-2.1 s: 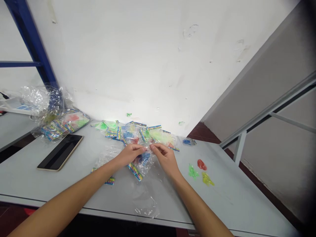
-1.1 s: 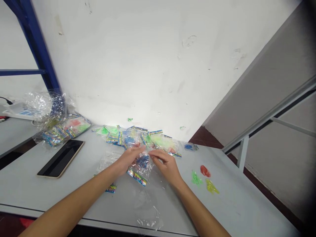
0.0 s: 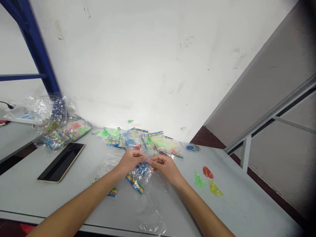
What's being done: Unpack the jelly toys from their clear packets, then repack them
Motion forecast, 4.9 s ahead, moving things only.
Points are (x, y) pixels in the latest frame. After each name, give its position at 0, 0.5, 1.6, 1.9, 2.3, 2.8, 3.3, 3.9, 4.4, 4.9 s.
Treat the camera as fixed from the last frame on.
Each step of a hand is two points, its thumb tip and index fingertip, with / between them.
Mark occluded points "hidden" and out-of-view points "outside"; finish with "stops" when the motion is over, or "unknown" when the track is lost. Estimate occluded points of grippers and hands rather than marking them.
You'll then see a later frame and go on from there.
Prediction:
clear packet with blue jelly toy: (141, 175) (140, 174) (143, 171) (147, 162) (161, 142) (163, 142) (159, 146) (156, 148) (155, 150) (155, 150)
clear packet with colorful header: (109, 177) (109, 177) (109, 177) (109, 177) (109, 177) (109, 177) (109, 177) (107, 179) (103, 177) (121, 145)
left hand: (149, 157)/(147, 160) (149, 157)/(146, 160) (149, 153)/(146, 159) (141, 145)/(139, 150) (138, 142)/(137, 147) (129, 139)/(129, 141) (114, 150)/(113, 151) (106, 177)/(95, 176) (97, 176)/(88, 184) (120, 140)/(120, 137)
right hand: (148, 161)/(148, 164) (147, 163)/(147, 166) (150, 160)/(150, 167) (157, 154)/(155, 159) (169, 146)/(166, 147) (170, 147)/(171, 146) (164, 150)/(166, 146) (163, 155)/(164, 145) (177, 151)/(174, 152) (200, 178)/(200, 175)

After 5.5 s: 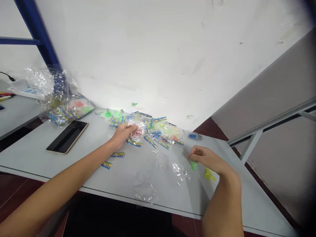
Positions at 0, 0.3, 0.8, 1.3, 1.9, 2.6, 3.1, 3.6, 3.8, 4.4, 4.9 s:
green jelly toy: (194, 164) (186, 161) (182, 148) (181, 139) (172, 129) (164, 132) (148, 137) (146, 140) (145, 140) (149, 137) (147, 136)
clear plastic wrapper: (145, 188) (145, 188) (145, 188) (144, 181) (144, 184) (144, 133) (144, 137) (144, 140) (144, 140) (146, 134) (146, 135)
clear packet with colorful header: (136, 132) (125, 142) (112, 144) stops
left hand: (138, 126)/(138, 129) (135, 134)/(133, 133) (146, 153)/(140, 149) (144, 173)/(139, 171) (146, 219)/(148, 171) (148, 125)/(148, 125) (144, 130)/(147, 130) (147, 131)/(149, 132) (147, 131)/(150, 132) (151, 140)/(148, 138) (147, 133)/(146, 133)
right hand: (191, 157)/(193, 157) (189, 158)/(189, 157) (185, 144)/(185, 145) (185, 136)/(185, 135) (175, 124)/(174, 124) (165, 130)/(163, 130) (152, 136)/(153, 134) (150, 137)/(151, 137) (150, 137)/(151, 137) (154, 135)/(158, 131) (154, 132)/(155, 131)

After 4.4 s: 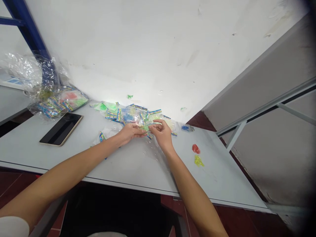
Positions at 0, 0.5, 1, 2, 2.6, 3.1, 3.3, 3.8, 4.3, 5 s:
green jelly toy: (145, 128) (143, 128) (143, 129) (145, 128) (145, 128) (145, 126) (145, 128) (142, 130) (142, 126) (139, 130)
clear plastic wrapper: (142, 126) (142, 126) (141, 129) (143, 128) (144, 128) (145, 126) (146, 129) (142, 130) (142, 126) (140, 132)
left hand: (147, 131)/(144, 129) (143, 124)/(141, 124) (142, 122)/(144, 125) (146, 123)/(145, 125) (147, 126)/(144, 129) (145, 125)/(143, 128) (146, 125)/(144, 128) (145, 123)/(143, 125) (142, 117)/(140, 121) (115, 131)/(109, 130)
right hand: (150, 126)/(154, 122) (149, 123)/(150, 123) (151, 127)/(149, 126) (150, 124)/(149, 127) (146, 128)/(148, 132) (147, 126)/(149, 131) (149, 126)/(148, 130) (145, 129)/(146, 133) (147, 127)/(148, 131) (144, 130)/(145, 134)

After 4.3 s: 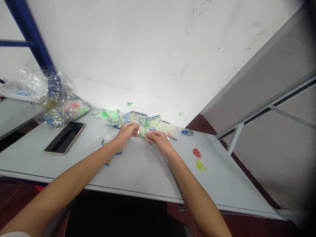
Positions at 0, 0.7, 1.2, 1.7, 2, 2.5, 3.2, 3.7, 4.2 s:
green jelly toy: (143, 132) (140, 137) (140, 138) (133, 144) (135, 141) (138, 140) stops
clear plastic wrapper: (143, 132) (140, 137) (140, 138) (134, 144) (135, 141) stops
clear packet with colorful header: (109, 140) (112, 143) (115, 140) (128, 141) (134, 138) (135, 139) (136, 143) (135, 142) (135, 140)
left hand: (143, 124)/(141, 128) (117, 138)/(112, 137) (117, 129)/(115, 132) (141, 131)/(135, 134) (142, 129)/(133, 134) (143, 133)/(134, 136) (141, 136)/(133, 137) (140, 129)/(136, 126) (140, 130)/(139, 126)
right hand: (148, 133)/(149, 137) (145, 136)/(147, 140) (144, 137)/(146, 140) (137, 144)/(137, 144) (141, 140)/(140, 141) (143, 138)/(142, 139) (142, 140)/(143, 143) stops

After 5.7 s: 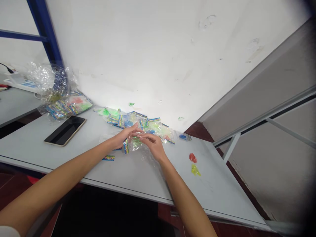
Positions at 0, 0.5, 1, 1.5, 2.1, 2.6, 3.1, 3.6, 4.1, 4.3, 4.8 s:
green jelly toy: (137, 141) (144, 139) (148, 135) (146, 136) (141, 141) (146, 134) (142, 137) (143, 137) (141, 137) stops
clear plastic wrapper: (137, 141) (144, 140) (147, 135) (145, 136) (141, 142) (145, 134) (142, 137) (142, 137) (141, 138) (140, 139) (138, 142)
clear packet with colorful header: (133, 142) (134, 141) (131, 133) (132, 131) (137, 138) (136, 132) (138, 135) (138, 135) (139, 139) stops
left hand: (139, 123)/(145, 133) (143, 134)/(146, 132) (137, 126)/(136, 130) (134, 120)/(133, 120) (137, 141)/(146, 126) (134, 136)/(138, 121) (134, 138)/(141, 124) (134, 138)/(142, 123) (136, 142)/(145, 128) (136, 143)/(147, 129) (139, 142)/(148, 123)
right hand: (141, 138)/(140, 140) (149, 135)/(149, 137) (153, 130)/(153, 135) (151, 132)/(151, 136) (145, 137)/(145, 140) (151, 130)/(151, 133) (146, 133)/(145, 136) (146, 134)/(146, 139) (142, 134)/(139, 137) (140, 135)/(139, 141) (143, 136)/(141, 139)

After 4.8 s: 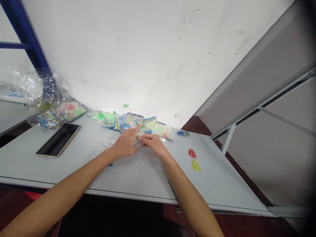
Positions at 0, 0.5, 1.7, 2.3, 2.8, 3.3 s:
green jelly toy: (136, 141) (132, 149) (134, 144) (132, 145) (132, 145) (137, 145)
clear packet with colorful header: (137, 141) (133, 149) (134, 145) (133, 147) (133, 146) (137, 144)
left hand: (137, 145)/(143, 125) (142, 140)/(141, 140) (138, 133)/(137, 135) (138, 131)/(137, 131) (138, 134)/(135, 132) (136, 133)/(132, 132)
right hand: (139, 138)/(138, 141) (141, 138)/(139, 140) (143, 135)/(142, 134) (144, 138)/(138, 138) (139, 135)/(140, 139) (142, 135)/(142, 134)

